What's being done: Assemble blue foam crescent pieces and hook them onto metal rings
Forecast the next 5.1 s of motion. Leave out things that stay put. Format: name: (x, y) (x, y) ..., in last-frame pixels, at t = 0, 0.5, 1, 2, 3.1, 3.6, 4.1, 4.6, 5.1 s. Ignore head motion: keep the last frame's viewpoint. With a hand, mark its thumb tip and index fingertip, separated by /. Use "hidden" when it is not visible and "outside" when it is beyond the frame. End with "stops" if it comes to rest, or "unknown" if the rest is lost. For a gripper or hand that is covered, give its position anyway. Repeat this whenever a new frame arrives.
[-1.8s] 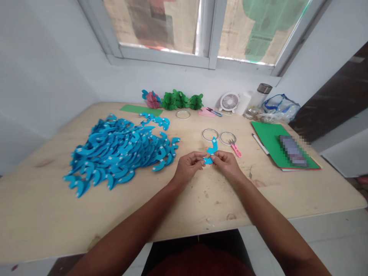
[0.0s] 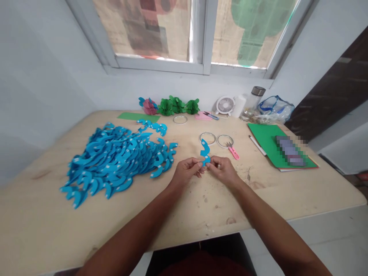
blue double-crescent foam piece: (205, 154) (206, 155) (207, 154) (209, 152) (217, 145) (207, 152) (204, 157) (206, 155) (202, 160)
blue double-crescent foam piece: (172, 150) (172, 150) (172, 150) (191, 152) (204, 153) (193, 156) (193, 159) (190, 159) (199, 165)
left hand: (204, 164)/(204, 166) (202, 163)/(203, 166) (188, 159)/(192, 158) (182, 157)/(188, 150) (204, 168)/(206, 171) (194, 157)/(195, 156) (197, 159)/(195, 158) (191, 153)/(193, 158) (200, 161)/(200, 168)
right hand: (207, 166)/(216, 171) (208, 163)/(210, 171) (209, 163)/(210, 170) (210, 159)/(211, 167) (216, 153)/(214, 157) (209, 161)/(207, 166) (206, 165)/(209, 173) (207, 163)/(211, 172) (204, 169)/(209, 176)

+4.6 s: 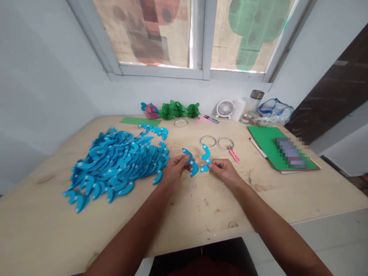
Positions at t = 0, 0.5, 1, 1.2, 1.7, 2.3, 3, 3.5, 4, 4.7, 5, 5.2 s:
blue double-crescent foam piece: (206, 158) (202, 163) (205, 167) (206, 168) (206, 169) (206, 170) (205, 173) (206, 173) (205, 171) (205, 173) (203, 173) (203, 175)
blue double-crescent foam piece: (191, 162) (199, 168) (203, 172) (204, 173) (204, 173) (204, 175) (204, 177) (204, 177) (203, 175) (203, 176) (200, 177) (199, 179)
left hand: (192, 157)/(194, 161) (200, 164)/(201, 171) (206, 170)/(203, 175) (206, 171)/(203, 175) (205, 171)/(202, 173) (206, 171)/(207, 166) (205, 173)/(207, 174) (206, 174)/(209, 173) (205, 171)/(207, 166) (204, 171)/(207, 167) (202, 166)/(202, 168) (204, 166)/(202, 169)
right hand: (207, 166)/(211, 174) (204, 172)/(209, 179) (208, 164)/(206, 167) (208, 165)/(206, 168) (208, 167)/(208, 170) (210, 165)/(209, 157) (210, 165)/(205, 163) (212, 163)/(208, 165) (213, 162)/(209, 161) (208, 165)/(208, 167) (207, 168)/(208, 170) (206, 170)/(207, 173)

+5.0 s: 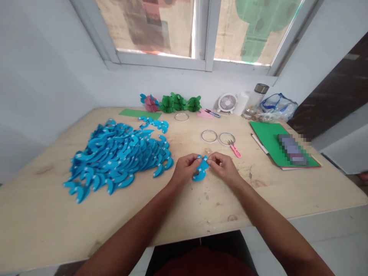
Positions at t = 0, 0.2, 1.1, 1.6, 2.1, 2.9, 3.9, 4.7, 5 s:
blue double-crescent foam piece: (204, 167) (203, 170) (207, 176) (208, 173) (206, 171) (206, 167) (205, 162) stops

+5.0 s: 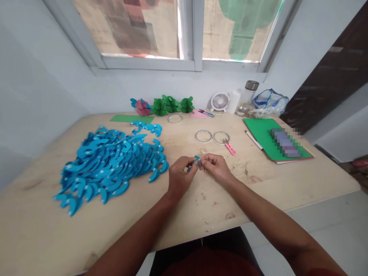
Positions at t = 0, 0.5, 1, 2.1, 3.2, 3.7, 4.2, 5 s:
blue double-crescent foam piece: (198, 160) (198, 159) (198, 160) (198, 170) (203, 165) (201, 167) stops
blue double-crescent foam piece: (190, 168) (191, 168) (193, 168) (188, 170) (190, 170) (196, 172) stops
left hand: (196, 163)/(197, 166) (197, 164)/(198, 167) (197, 165)/(200, 167) (192, 157)/(192, 163) (196, 158)/(193, 159) (199, 161)/(194, 165) stops
right hand: (201, 162)/(201, 166) (200, 162)/(199, 166) (200, 163)/(200, 167) (205, 159)/(205, 158) (201, 161)/(202, 164) (198, 164)/(200, 169) stops

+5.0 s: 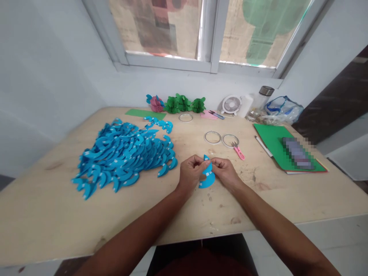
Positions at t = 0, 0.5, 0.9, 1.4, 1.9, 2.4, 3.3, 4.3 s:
left hand: (211, 162)/(204, 167) (209, 160)/(204, 166) (209, 161)/(202, 167) (209, 160)/(203, 167) (210, 161)/(206, 163) (210, 161)/(207, 164) (210, 160)/(207, 162) (201, 156)/(204, 161)

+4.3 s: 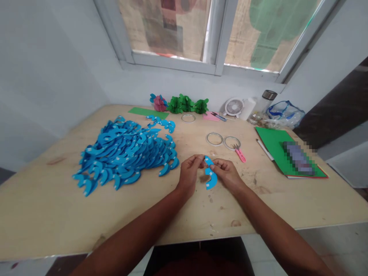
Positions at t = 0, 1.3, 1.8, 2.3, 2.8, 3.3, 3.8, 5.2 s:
blue double-crescent foam piece: (210, 172) (216, 174) (216, 173) (212, 172) (210, 171) (213, 170) (208, 166) (210, 163)
blue double-crescent foam piece: (209, 172) (214, 174) (214, 173) (211, 172) (209, 171) (212, 170) (207, 166) (209, 163)
left hand: (204, 157)/(207, 162) (213, 166)/(213, 162) (212, 165)/(212, 158) (209, 161)/(208, 164) (207, 160)/(207, 164) (211, 162)/(210, 161) (205, 157)/(203, 160) (209, 162)/(209, 166)

